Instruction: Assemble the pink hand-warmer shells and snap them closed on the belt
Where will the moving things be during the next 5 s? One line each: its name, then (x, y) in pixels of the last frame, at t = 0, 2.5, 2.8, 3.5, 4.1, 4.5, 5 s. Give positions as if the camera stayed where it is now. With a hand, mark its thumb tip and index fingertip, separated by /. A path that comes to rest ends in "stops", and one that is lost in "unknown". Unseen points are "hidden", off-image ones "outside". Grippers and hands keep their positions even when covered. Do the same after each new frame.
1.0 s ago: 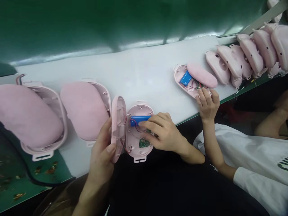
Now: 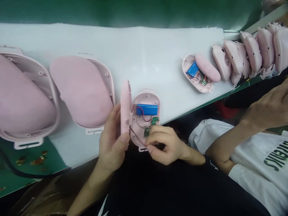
pink hand-warmer shell with padded lid: (140, 119) (136, 120) (144, 122) (148, 116) (141, 108) (141, 114) (143, 108)
right hand: (143, 147)/(142, 150) (140, 117)/(137, 119) (147, 130)/(141, 129) (151, 123)/(150, 124) (138, 113)/(137, 109) unknown

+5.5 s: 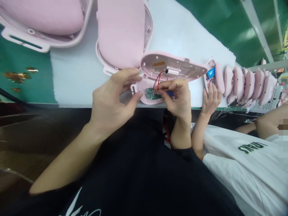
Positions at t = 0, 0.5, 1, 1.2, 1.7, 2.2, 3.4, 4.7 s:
pink hand-warmer shell with padded lid: (166, 79) (164, 75) (162, 72) (161, 71) (161, 73) (161, 74) (161, 79) (157, 81)
left hand: (143, 94)/(140, 69) (141, 92)/(145, 74) (139, 85)/(150, 70) (138, 83)/(148, 70) (135, 75)/(148, 69) (135, 73)/(145, 69) (139, 77)/(145, 78) (136, 84)/(146, 87)
right hand: (160, 91)/(164, 89) (162, 90)/(160, 93) (163, 91)/(160, 97) (163, 89)/(160, 96) (165, 85)/(160, 92) (162, 83)/(155, 88) (154, 89)/(153, 91) (158, 90)/(158, 77)

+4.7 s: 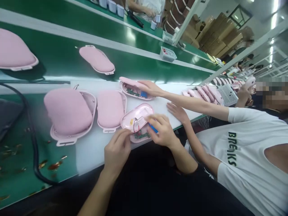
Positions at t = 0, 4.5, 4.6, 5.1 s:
pink hand-warmer shell with padded lid: (140, 124) (142, 119) (142, 119) (139, 116)
left hand: (127, 133)/(134, 131) (132, 107)/(132, 109) unknown
right hand: (145, 129)/(141, 120) (155, 117)/(151, 117) (152, 116)/(149, 117) (149, 109)/(145, 113)

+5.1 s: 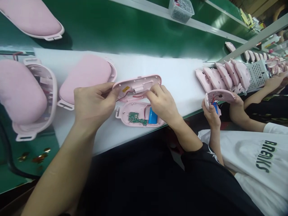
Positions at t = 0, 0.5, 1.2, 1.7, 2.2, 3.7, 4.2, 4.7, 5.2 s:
pink hand-warmer shell with padded lid: (140, 103) (138, 104) (139, 115) (140, 117) (140, 118) (136, 118) (136, 114) (130, 100) (136, 104)
left hand: (118, 85)/(118, 88) (111, 88)/(111, 92) (105, 105)/(115, 101) (107, 110)/(118, 106) (107, 111)/(118, 105) unknown
right hand: (154, 95)/(149, 99) (148, 99)/(143, 104) (135, 121)/(139, 122) (138, 121)/(144, 123) (138, 123)/(145, 126) (134, 134)/(127, 131) (134, 127)/(130, 123) (124, 130)/(122, 127) (127, 125)/(125, 122)

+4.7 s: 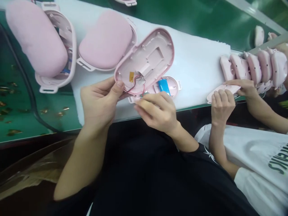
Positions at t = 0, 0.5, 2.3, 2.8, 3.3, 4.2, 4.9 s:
pink hand-warmer shell with padded lid: (148, 73) (149, 79) (160, 104) (213, 59) (241, 88) stops
pink hand-warmer shell with padded lid: hidden hidden outside outside (139, 23) (141, 99) (140, 97)
left hand: (123, 77)/(128, 76) (131, 81)/(133, 72) (138, 108)/(143, 99) unknown
right hand: (139, 103)/(137, 100) (144, 98)/(140, 96) (157, 116)/(155, 111) (204, 81)/(198, 72) (205, 96)/(202, 86) (168, 99)/(163, 95) (160, 99)/(157, 102)

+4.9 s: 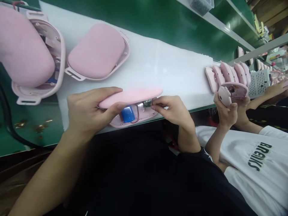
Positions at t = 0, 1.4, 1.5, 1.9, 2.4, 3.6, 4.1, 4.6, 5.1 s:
left hand: (120, 100)/(118, 90) (126, 100)/(122, 90) (122, 97)/(121, 88) (121, 94)/(118, 88) (122, 100)/(120, 90) (125, 99)/(122, 91) (126, 99)/(119, 90) (125, 100)/(118, 91) (127, 101)/(120, 93)
right hand: (153, 107)/(150, 109) (150, 99)/(146, 101) unknown

